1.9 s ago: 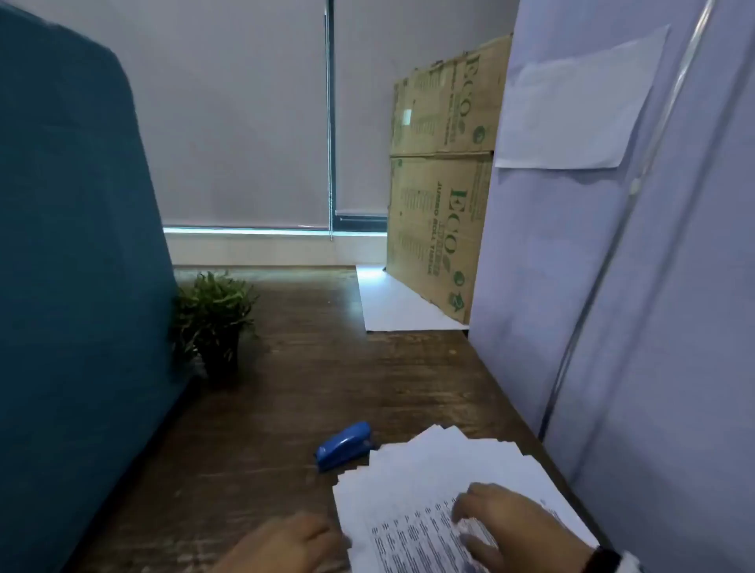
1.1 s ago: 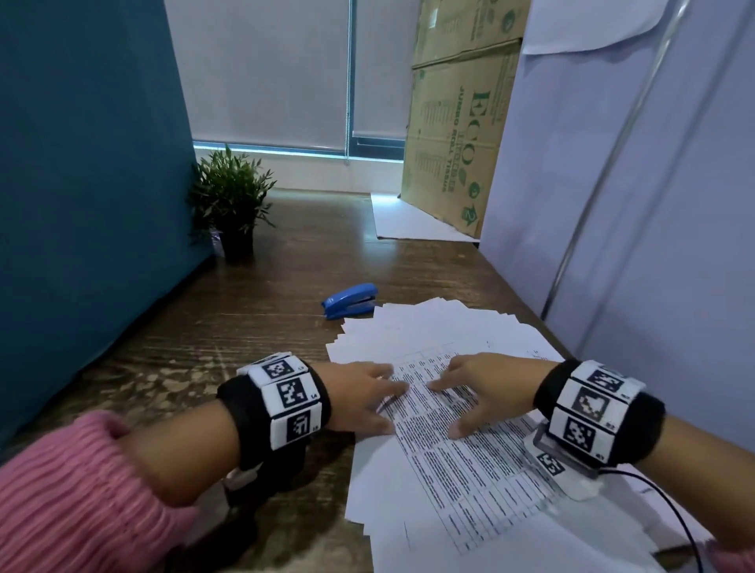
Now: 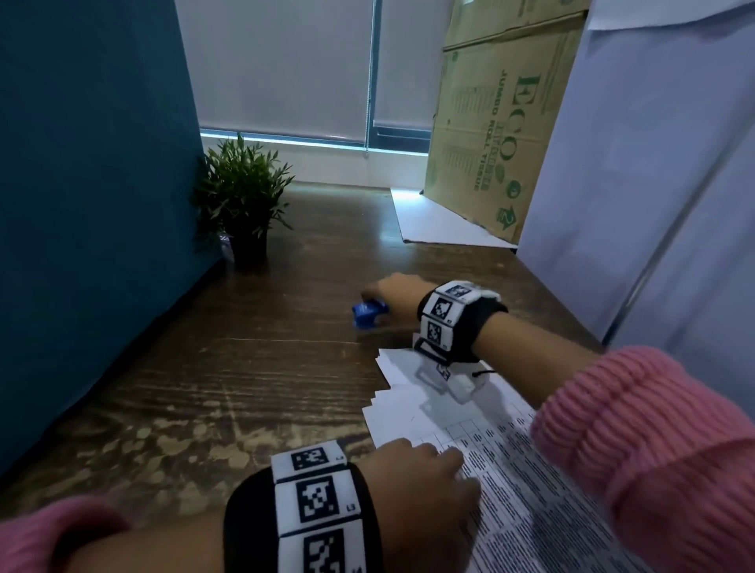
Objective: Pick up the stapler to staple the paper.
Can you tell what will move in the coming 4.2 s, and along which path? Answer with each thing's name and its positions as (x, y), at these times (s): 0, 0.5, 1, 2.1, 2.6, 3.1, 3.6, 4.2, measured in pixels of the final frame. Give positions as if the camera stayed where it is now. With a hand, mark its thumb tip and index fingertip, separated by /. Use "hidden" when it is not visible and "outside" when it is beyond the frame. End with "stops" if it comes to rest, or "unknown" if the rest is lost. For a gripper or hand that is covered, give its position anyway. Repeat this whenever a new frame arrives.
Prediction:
blue stapler: (370, 312) (507, 397) (456, 431) (450, 438) (445, 439) (434, 431) (454, 447) (423, 430)
left hand: (456, 533)/(444, 522) (469, 542)/(484, 471) outside/(513, 506) (479, 571)/(514, 506) (479, 569)/(511, 504) (480, 568)/(513, 504) (480, 570)/(515, 503) (476, 568)/(508, 503)
right hand: (377, 313)/(372, 302) (477, 390)/(492, 378) (433, 422)/(448, 408) (425, 415)/(438, 404) (424, 415)/(436, 404) (424, 415)/(429, 394) (420, 404)/(438, 403) (420, 418)/(419, 386)

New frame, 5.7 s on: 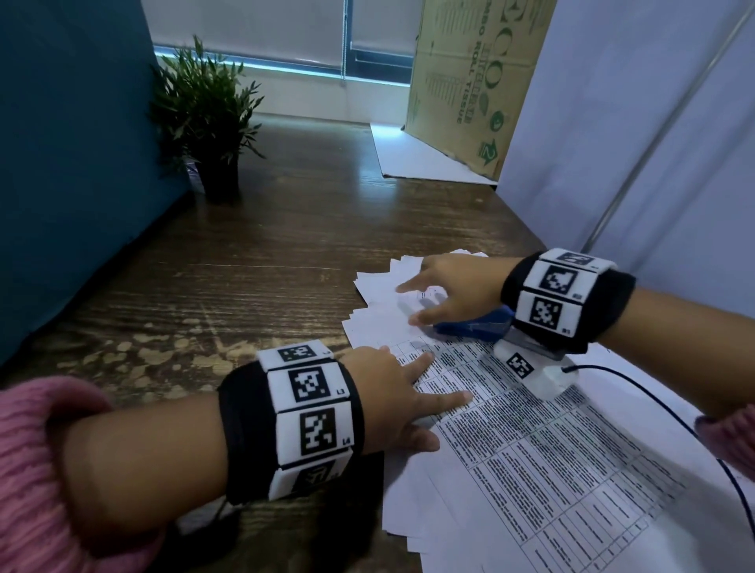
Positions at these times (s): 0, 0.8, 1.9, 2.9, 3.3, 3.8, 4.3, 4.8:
blue stapler: (474, 326) (474, 326) (474, 326) (474, 326) (474, 326) (474, 326) (430, 330) (415, 339)
right hand: (406, 317)/(395, 284) (390, 289)/(390, 290) (382, 302)/(386, 301) (406, 289)/(418, 297) (423, 303)/(428, 307) (420, 307)/(421, 302) (402, 327)/(418, 319) (397, 334)/(422, 327)

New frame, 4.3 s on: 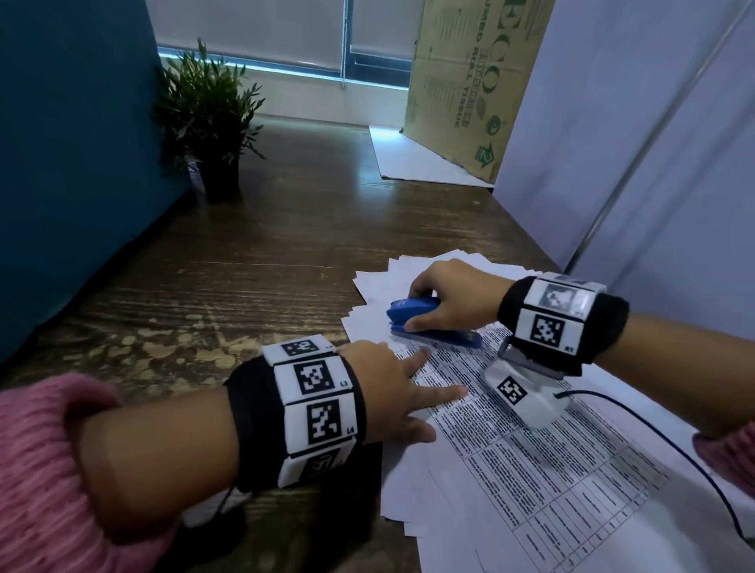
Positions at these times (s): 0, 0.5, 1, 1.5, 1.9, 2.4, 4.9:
blue stapler: (427, 323) (421, 333) (422, 337) (421, 338) (387, 322) (418, 337) (482, 296)
left hand: (445, 436)/(477, 389) (445, 436)/(475, 386) (444, 430)/(473, 384) (444, 429)/(472, 383) (443, 427)/(465, 384) (438, 427)/(455, 387) (445, 434)/(468, 397)
right hand: (400, 324)/(415, 317) (395, 330)/(419, 324) (394, 331)/(416, 322) (391, 326)/(420, 325) (394, 329)/(408, 319) (384, 326)/(410, 322) (459, 290)/(452, 275)

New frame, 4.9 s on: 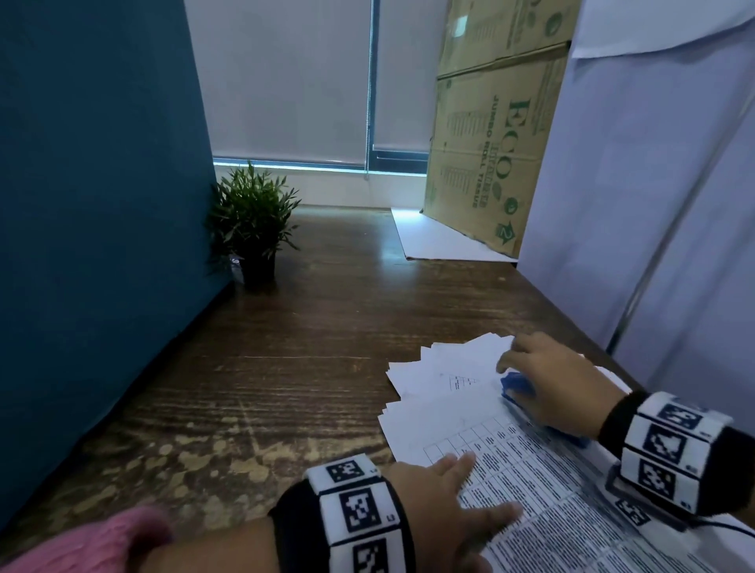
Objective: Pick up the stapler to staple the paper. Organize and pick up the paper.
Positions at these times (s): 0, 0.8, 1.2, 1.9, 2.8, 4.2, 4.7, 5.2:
blue stapler: (526, 397) (545, 408) (555, 414) stops
left hand: outside/(524, 519) (501, 566)/(527, 507) (515, 502)/(474, 448) (499, 554)/(521, 494) (518, 499)/(470, 441) unknown
right hand: (498, 385)/(489, 367) (457, 420)/(456, 419) (457, 420)/(460, 420) (528, 411)/(536, 418) (435, 366)/(426, 372) unknown

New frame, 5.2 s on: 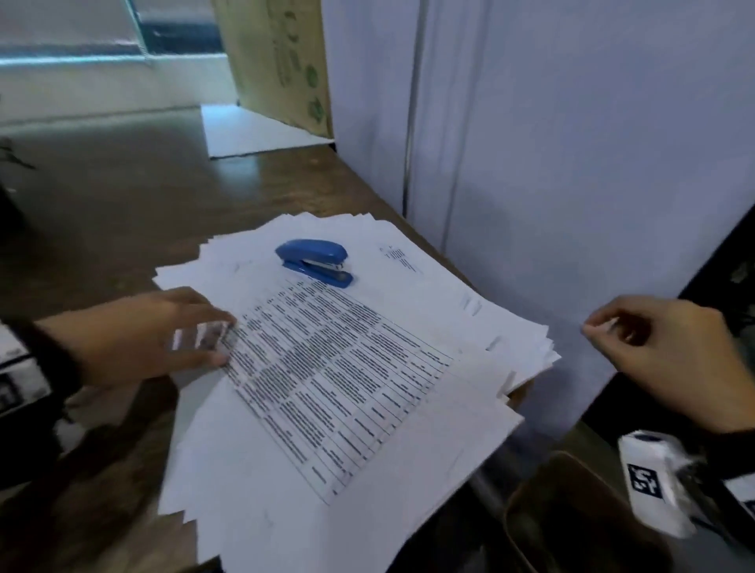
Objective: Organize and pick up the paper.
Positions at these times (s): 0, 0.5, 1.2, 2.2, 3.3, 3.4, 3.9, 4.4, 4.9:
blue stapler: (315, 261) (315, 261) (295, 264) hidden hidden hidden hidden hidden hidden
printed paper sheets: (313, 372) (330, 357) (307, 362) (88, 163) (120, 158) (46, 132) outside outside outside

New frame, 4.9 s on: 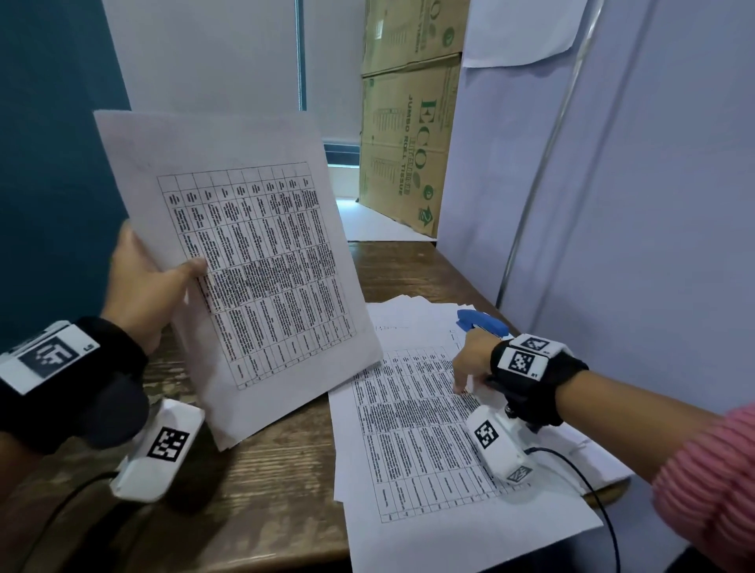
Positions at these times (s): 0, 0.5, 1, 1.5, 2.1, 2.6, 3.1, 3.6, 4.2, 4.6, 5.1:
printed paper sheets: (254, 278) (275, 280) (268, 274) (281, 272) (231, 265) hidden hidden hidden hidden hidden hidden
printed paper sheets: (427, 425) (428, 434) (434, 374) (484, 141) (349, 265) (353, 174) (364, 219) (336, 202) (285, 260) (324, 248) (370, 229)
paper sheet with printed table: hidden hidden hidden (425, 397) (425, 397) (425, 397) (425, 397) (425, 397) (422, 391) (419, 405) (416, 417)
left hand: (205, 256)/(169, 209) (226, 258)/(192, 211) (219, 253)/(187, 206) (231, 249)/(203, 202) (243, 220)/(254, 192) (286, 181)/(260, 122) (284, 228)/(276, 184) (262, 202)/(243, 157) (222, 256)/(206, 222) (263, 250)/(254, 212) (293, 236)/(292, 203)
right hand: (456, 386)/(468, 372) (414, 388)/(448, 360) (443, 331)/(450, 303) (527, 165)/(513, 120) (379, 228)/(418, 200) (401, 172)/(434, 139) (420, 221)/(435, 194) (430, 228)/(432, 212) (439, 413)/(453, 372) (414, 363)/(424, 293) (421, 206)/(435, 188)

